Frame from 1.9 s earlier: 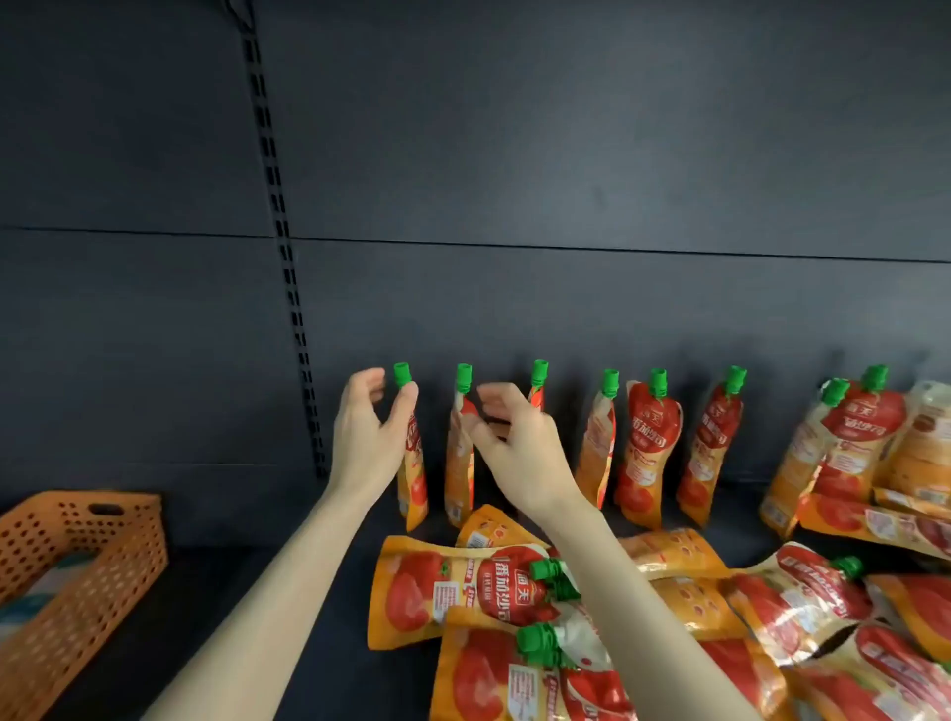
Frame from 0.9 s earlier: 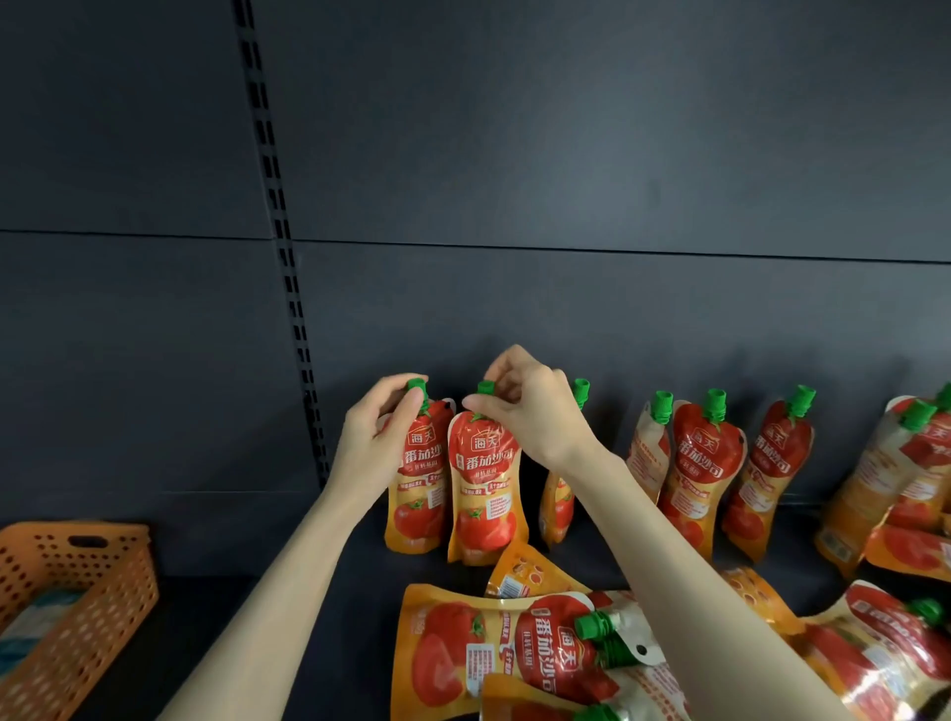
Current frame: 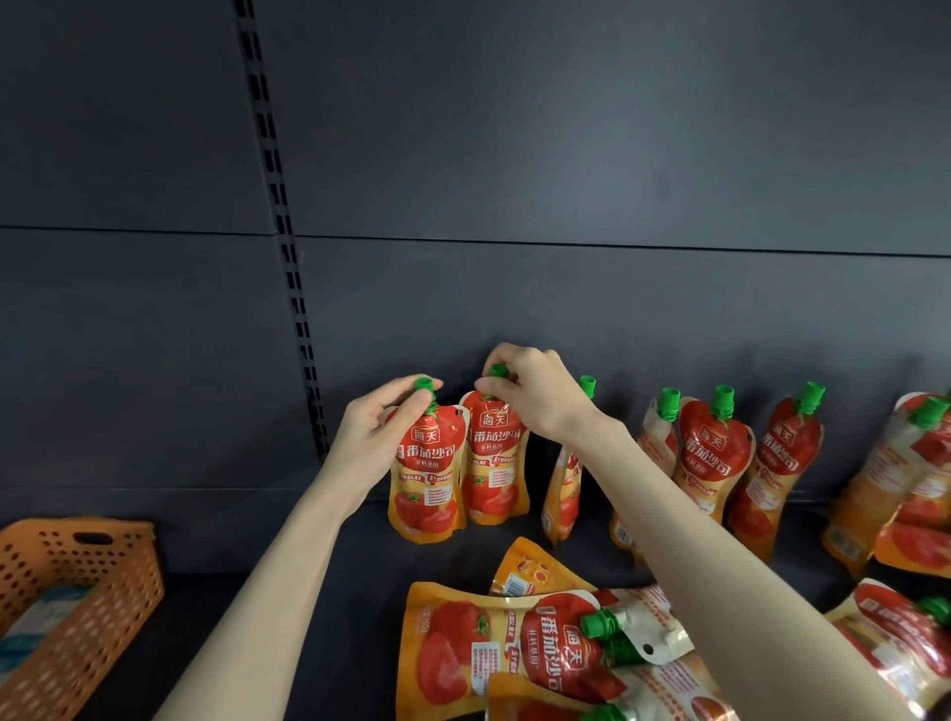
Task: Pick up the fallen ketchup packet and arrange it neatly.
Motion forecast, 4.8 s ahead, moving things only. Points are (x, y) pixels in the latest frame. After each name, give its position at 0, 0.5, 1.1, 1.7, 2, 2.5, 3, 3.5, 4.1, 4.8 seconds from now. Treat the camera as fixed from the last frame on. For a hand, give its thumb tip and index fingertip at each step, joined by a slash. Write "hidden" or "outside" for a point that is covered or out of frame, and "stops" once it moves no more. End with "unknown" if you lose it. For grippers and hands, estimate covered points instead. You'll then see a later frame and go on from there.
ketchup pouch with green cap: (563, 488) (563, 488) (563, 488) (597, 470) (588, 479) (586, 481) (563, 477) (542, 473) (550, 474) (557, 477)
ketchup pouch with green cap: (658, 442) (658, 442) (658, 442) (697, 484) (679, 479) (674, 491) (644, 485) (628, 470) (627, 466) (628, 452)
left hand: (426, 389)/(441, 377) (428, 394)/(441, 385) (508, 385)/(502, 359) (589, 426)/(583, 415) (561, 429)/(555, 416) (563, 444)/(560, 439) (543, 440)/(549, 445) (520, 433)/(500, 417) (546, 440)/(523, 423) (575, 480)/(554, 442)
right hand: (477, 375)/(487, 376) (481, 371)/(481, 371) (609, 360)/(601, 345) (645, 452)/(662, 415) (635, 450)/(646, 417) (656, 436)/(644, 411) (609, 442)/(628, 426) (620, 437)/(637, 415) (620, 440)/(639, 413) (684, 471)/(695, 428)

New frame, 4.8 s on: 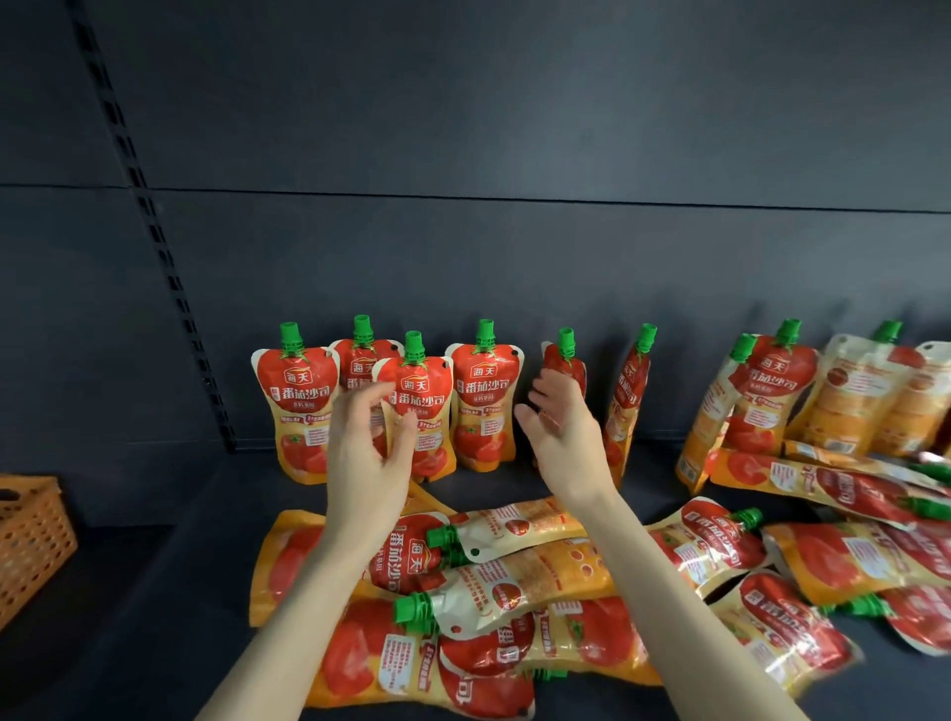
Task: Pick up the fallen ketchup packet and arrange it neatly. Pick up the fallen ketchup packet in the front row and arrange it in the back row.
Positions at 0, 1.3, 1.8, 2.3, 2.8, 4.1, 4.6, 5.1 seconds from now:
ketchup pouch with green cap: (563, 369) (597, 419) (592, 410) (593, 413) (605, 413) (533, 412) stops
ketchup pouch with green cap: (371, 562) (371, 562) (371, 562) (371, 562) (371, 562) (355, 561) (359, 556) (346, 495)
ketchup pouch with green cap: (516, 526) (516, 526) (516, 526) (516, 526) (516, 526) (556, 514) (552, 516) (500, 461)
left hand: (411, 408)/(395, 376) (623, 354)/(582, 326) (594, 352)/(577, 334) (594, 351)/(574, 336) (594, 353)/(585, 315) (374, 534)/(369, 505) (371, 529)/(347, 527) (337, 481)/(330, 474)
right hand: (520, 402)/(539, 365) (668, 351)/(645, 349) (638, 365)/(650, 356) (634, 366)/(648, 355) (648, 369)/(669, 337) (402, 524)/(425, 504) (449, 542)/(462, 507) (489, 421)/(490, 455)

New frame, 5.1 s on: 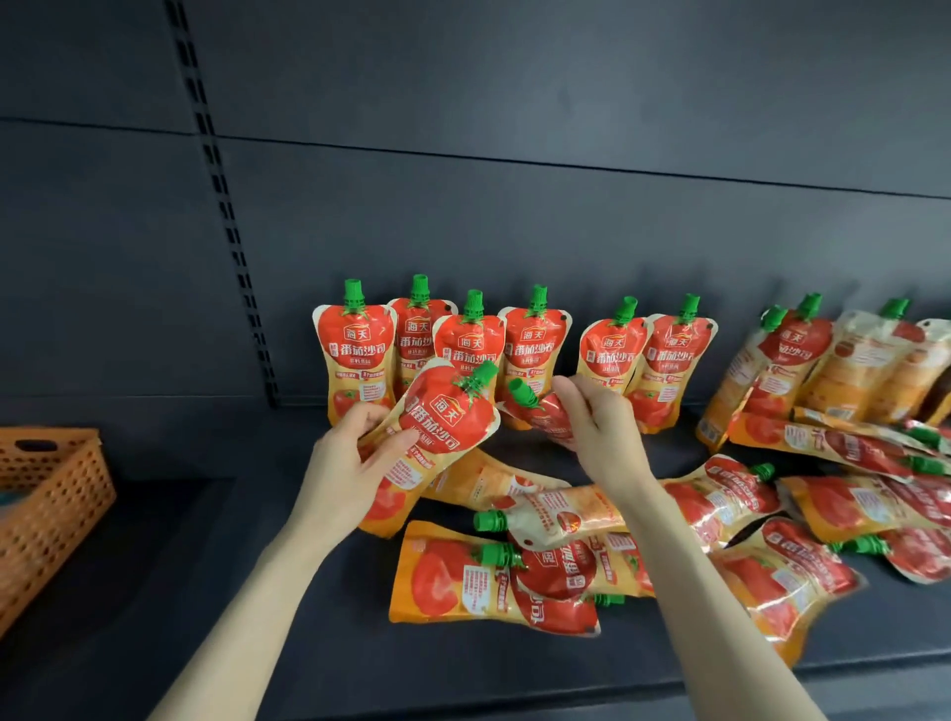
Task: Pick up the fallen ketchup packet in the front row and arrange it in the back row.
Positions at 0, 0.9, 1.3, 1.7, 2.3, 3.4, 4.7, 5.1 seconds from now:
ketchup pouch with green cap: (421, 443) (343, 420) (369, 398) stops
ketchup pouch with green cap: (556, 416) (547, 399) (544, 397) (544, 394) (543, 376) stops
ketchup pouch with green cap: (490, 483) (490, 483) (490, 483) (490, 483) (490, 483) (508, 485) (610, 406) (643, 432)
ketchup pouch with green cap: (572, 514) (572, 514) (572, 514) (572, 514) (572, 514) (607, 459) (678, 389) (678, 406)
left hand: (414, 430)/(405, 424) (355, 426)/(331, 404) (381, 425)/(364, 396) (377, 425)/(364, 408) (384, 441)/(351, 415) (516, 485)/(510, 458) (612, 395)/(601, 370) (647, 411)/(611, 386)
right hand: (555, 377)/(551, 410) (532, 412)/(546, 377) (532, 420)/(549, 387) (538, 416)/(556, 389) (555, 431)/(578, 405) (611, 459)/(593, 436) (685, 378)/(681, 357) (689, 396)/(680, 376)

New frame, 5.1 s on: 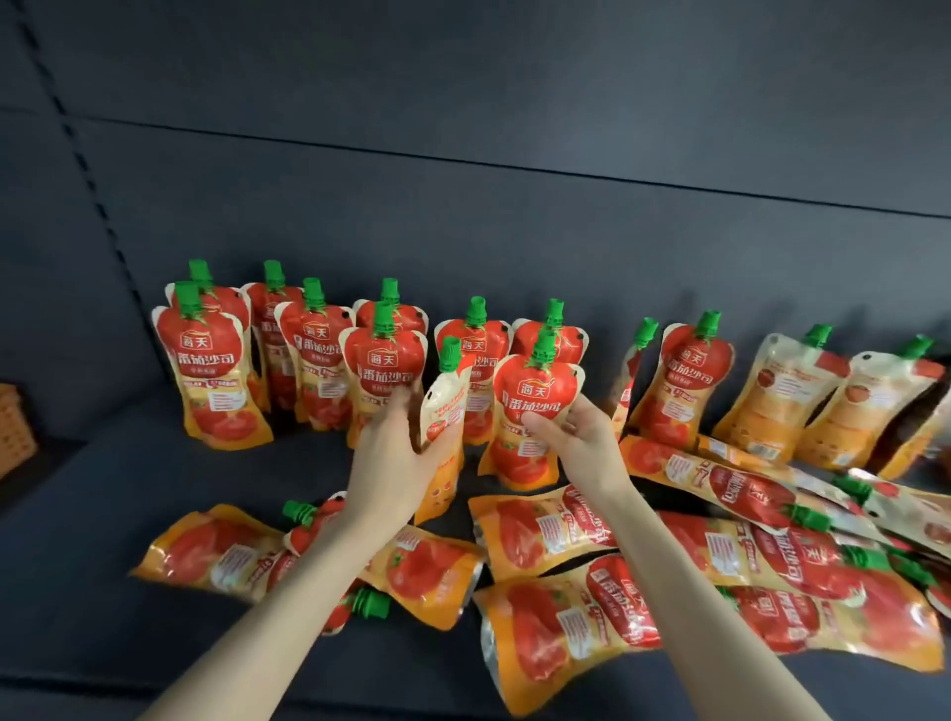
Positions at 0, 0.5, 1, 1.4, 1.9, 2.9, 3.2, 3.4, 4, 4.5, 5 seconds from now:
ketchup pouch with green cap: (443, 439) (444, 439) (426, 441) (419, 434) (420, 424) stops
ketchup pouch with green cap: (565, 624) (565, 624) (565, 624) (565, 624) (565, 624) (565, 624) (565, 624) (571, 635) (580, 711) (472, 654) (438, 593)
left hand: (458, 417)/(430, 388) (446, 448)/(456, 386) (475, 447)/(422, 380) (434, 452)/(399, 403) (424, 454)/(398, 414) (406, 467)/(379, 430) (474, 582)/(460, 559) (545, 636)/(517, 598) outside/(523, 654) (440, 693)/(408, 635) (335, 522)/(291, 499)
right hand: (527, 408)/(526, 386) (528, 411)/(528, 393) (528, 412)/(530, 393) (521, 421)/(529, 394) (513, 436)/(530, 403) (535, 456)/(565, 426) (561, 550)/(566, 532) (586, 616)/(585, 596) (588, 693)/(615, 613) (504, 613)/(576, 544) (444, 541)/(448, 535)

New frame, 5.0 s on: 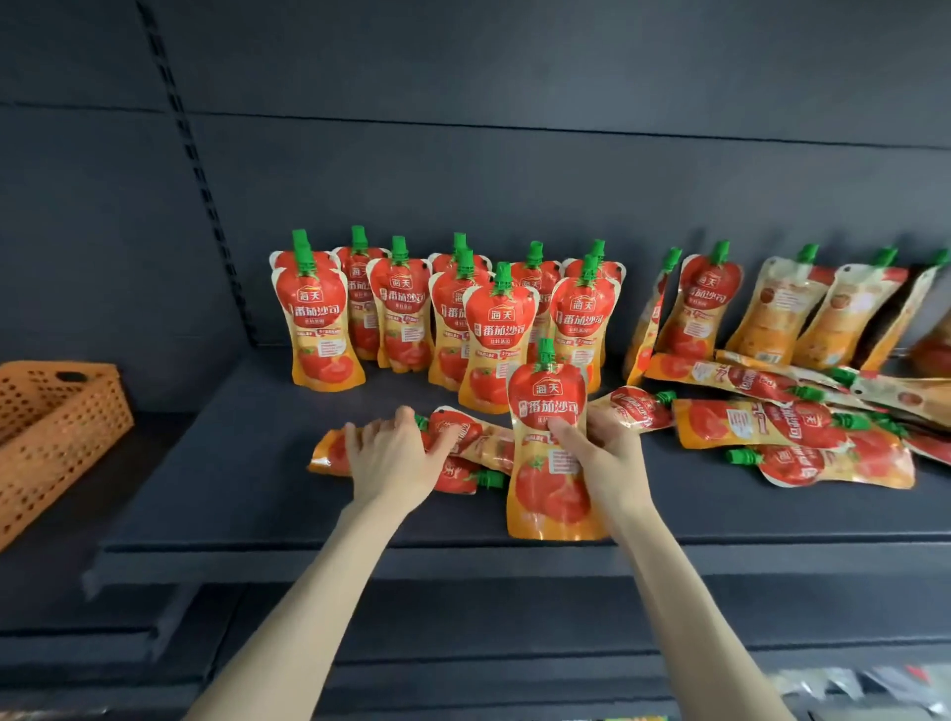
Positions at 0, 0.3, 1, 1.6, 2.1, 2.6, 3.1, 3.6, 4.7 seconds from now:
ketchup pouch with green cap: (551, 450) (551, 459) (494, 343) (481, 371) (485, 370) (483, 352) stops
ketchup pouch with green cap: (478, 440) (465, 428) (396, 337) (400, 365) stops
ketchup pouch with green cap: (398, 461) (398, 461) (398, 461) (398, 461) (398, 461) (400, 465) (497, 507) (527, 516) (511, 409)
ketchup pouch with green cap: (632, 410) (632, 410) (632, 410) (632, 410) (632, 410) (613, 419) (626, 450) (629, 461) (580, 389)
left hand: (453, 421)/(405, 414) (457, 421)/(420, 396) (385, 301)/(379, 292) (410, 354)/(402, 328) (411, 356)/(397, 328) (442, 465)/(418, 448) (533, 504)/(507, 472) (572, 512)/(517, 475) (533, 447)/(507, 396)
right hand: (551, 413)/(551, 411) (551, 420)/(550, 414) (502, 334)/(502, 319) (476, 384)/(493, 348) (483, 382)/(500, 348) (544, 440)/(550, 409) (641, 467)/(646, 473) (637, 480)/(655, 464) (574, 434)/(589, 407)

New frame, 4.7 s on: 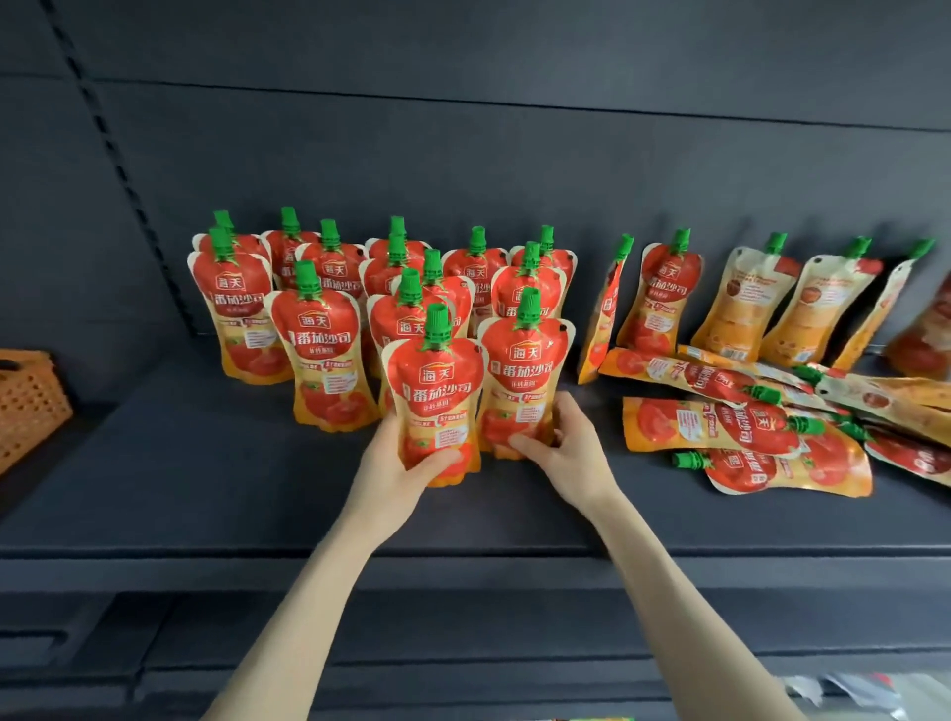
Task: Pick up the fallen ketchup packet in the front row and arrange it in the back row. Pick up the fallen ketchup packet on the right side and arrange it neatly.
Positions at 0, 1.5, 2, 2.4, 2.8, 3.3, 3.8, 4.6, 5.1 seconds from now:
ketchup pouch with green cap: (603, 314) (603, 314) (603, 314) (603, 314) (618, 301) (627, 297) (632, 295) (655, 292) (655, 292)
ketchup pouch with green cap: (661, 299) (661, 299) (661, 299) (661, 299) (665, 299) (667, 297) (662, 296) (670, 292) (687, 292)
left hand: (458, 449)/(434, 394) (448, 453)/(418, 433) (677, 358)/(672, 351) (670, 257)/(631, 238) (641, 241)/(624, 235) (634, 236)/(624, 226) (631, 238)/(620, 225) (640, 239)/(625, 213) (736, 377)/(720, 354)
right hand: (509, 435)/(527, 407) (565, 435)/(574, 411) (729, 344)/(720, 340) (713, 270)/(716, 250) (670, 255)/(672, 248) (675, 251)/(669, 243) (667, 251)/(660, 243) (693, 253)/(691, 235) (755, 372)/(745, 367)

